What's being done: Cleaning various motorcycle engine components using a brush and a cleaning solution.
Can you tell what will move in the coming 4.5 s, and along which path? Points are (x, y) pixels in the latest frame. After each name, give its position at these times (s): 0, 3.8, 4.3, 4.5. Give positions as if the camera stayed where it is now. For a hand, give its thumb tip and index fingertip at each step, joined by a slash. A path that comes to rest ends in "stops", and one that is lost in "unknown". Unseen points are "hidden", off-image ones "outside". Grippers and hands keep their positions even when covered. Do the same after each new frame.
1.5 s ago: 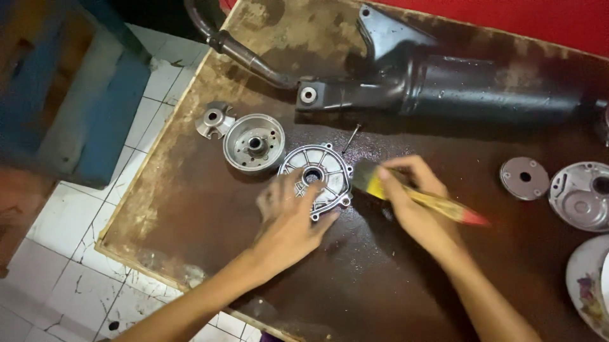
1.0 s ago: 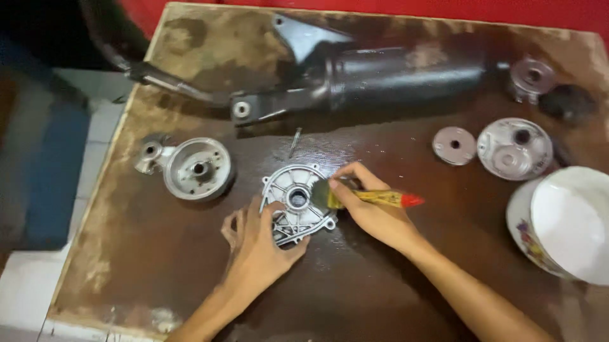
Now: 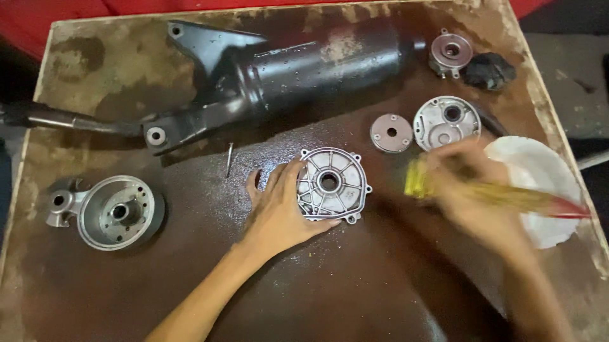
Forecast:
paintbrush with yellow, red-tipped handle: (485, 194) (340, 179) (351, 182) (348, 186)
right hand: (434, 162)/(442, 160) (313, 172)/(319, 169) (321, 174)/(324, 174) (320, 173)/(323, 173)

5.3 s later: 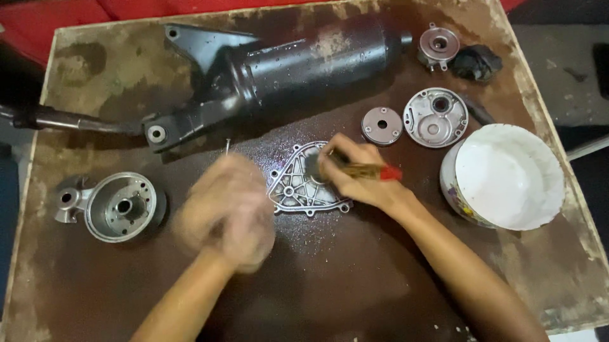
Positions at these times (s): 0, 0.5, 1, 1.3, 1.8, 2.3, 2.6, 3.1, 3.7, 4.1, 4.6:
paintbrush with yellow, red-tipped handle: (354, 170) (364, 171) (369, 181) (377, 188) (354, 177) (339, 173) (334, 188) (337, 186) (336, 186) (337, 176) (340, 173)
left hand: (300, 192)/(293, 155) (318, 240)/(308, 159) (323, 227)/(301, 155) (314, 224)/(297, 157) (305, 234)/(297, 155) (301, 231)/(285, 150) stops
right hand: (321, 166)/(323, 164) (330, 161)/(334, 157) (337, 172)/(337, 169) (348, 167)/(351, 165) (325, 159)/(326, 153) (308, 165)/(308, 160) (306, 174)/(307, 167) (306, 175)/(305, 170) (304, 176)/(302, 169) (309, 172)/(307, 167) (307, 172)/(306, 165)

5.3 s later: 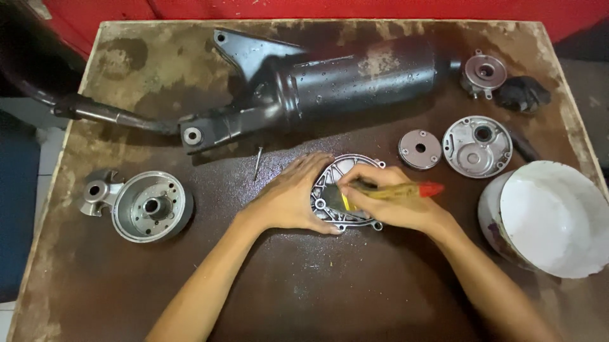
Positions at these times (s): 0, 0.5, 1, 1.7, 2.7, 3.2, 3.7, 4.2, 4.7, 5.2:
paintbrush with yellow, red-tipped handle: (379, 194) (396, 202) (429, 208) (432, 211) (432, 204) (434, 205) stops
right hand: (352, 180)/(348, 173) (365, 186)/(361, 181) (394, 189)/(389, 185) (401, 188)/(403, 186) stops

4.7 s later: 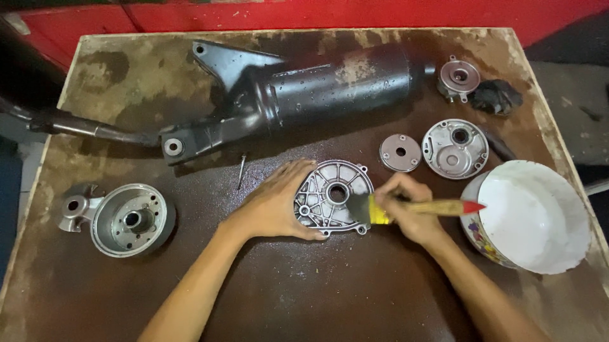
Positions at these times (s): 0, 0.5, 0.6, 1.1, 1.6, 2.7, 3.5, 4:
paintbrush with yellow, red-tipped handle: (414, 208) (415, 209) (417, 197) (416, 200) (413, 203) (406, 213) (401, 205) (402, 203)
right hand: (381, 190)/(383, 190) (382, 190)/(382, 189) (383, 188)/(383, 188) (380, 192)/(381, 191) (376, 193)/(377, 192) (372, 197)/(376, 194) (368, 197)/(370, 193) (368, 196)/(370, 192)

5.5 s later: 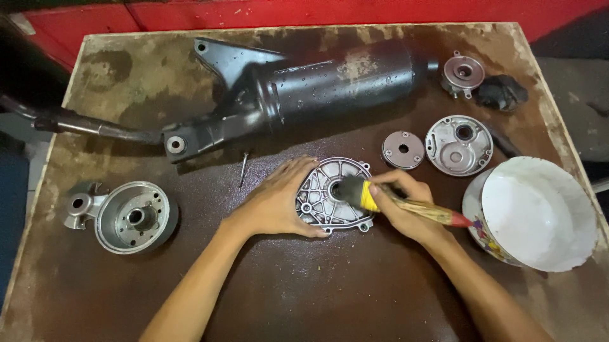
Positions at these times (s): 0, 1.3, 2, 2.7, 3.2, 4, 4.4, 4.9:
paintbrush with yellow, red-tipped handle: (402, 205) (398, 208) (401, 206) (397, 214) (400, 211) (399, 211) (393, 225) (393, 223)

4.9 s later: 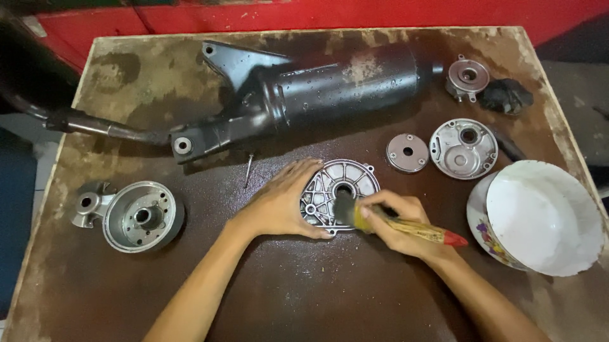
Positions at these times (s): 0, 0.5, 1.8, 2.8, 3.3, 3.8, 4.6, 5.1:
paintbrush with yellow, red-tipped handle: (397, 225) (395, 225) (366, 196) (366, 200) (371, 189) (371, 212) (373, 219) (385, 204)
right hand: (369, 204)/(367, 199) (362, 208)/(358, 199) (337, 183)/(334, 172) (331, 194)/(329, 183) (338, 182)/(338, 172) (340, 202)/(338, 189) (340, 205)/(335, 196) (350, 200)/(345, 190)

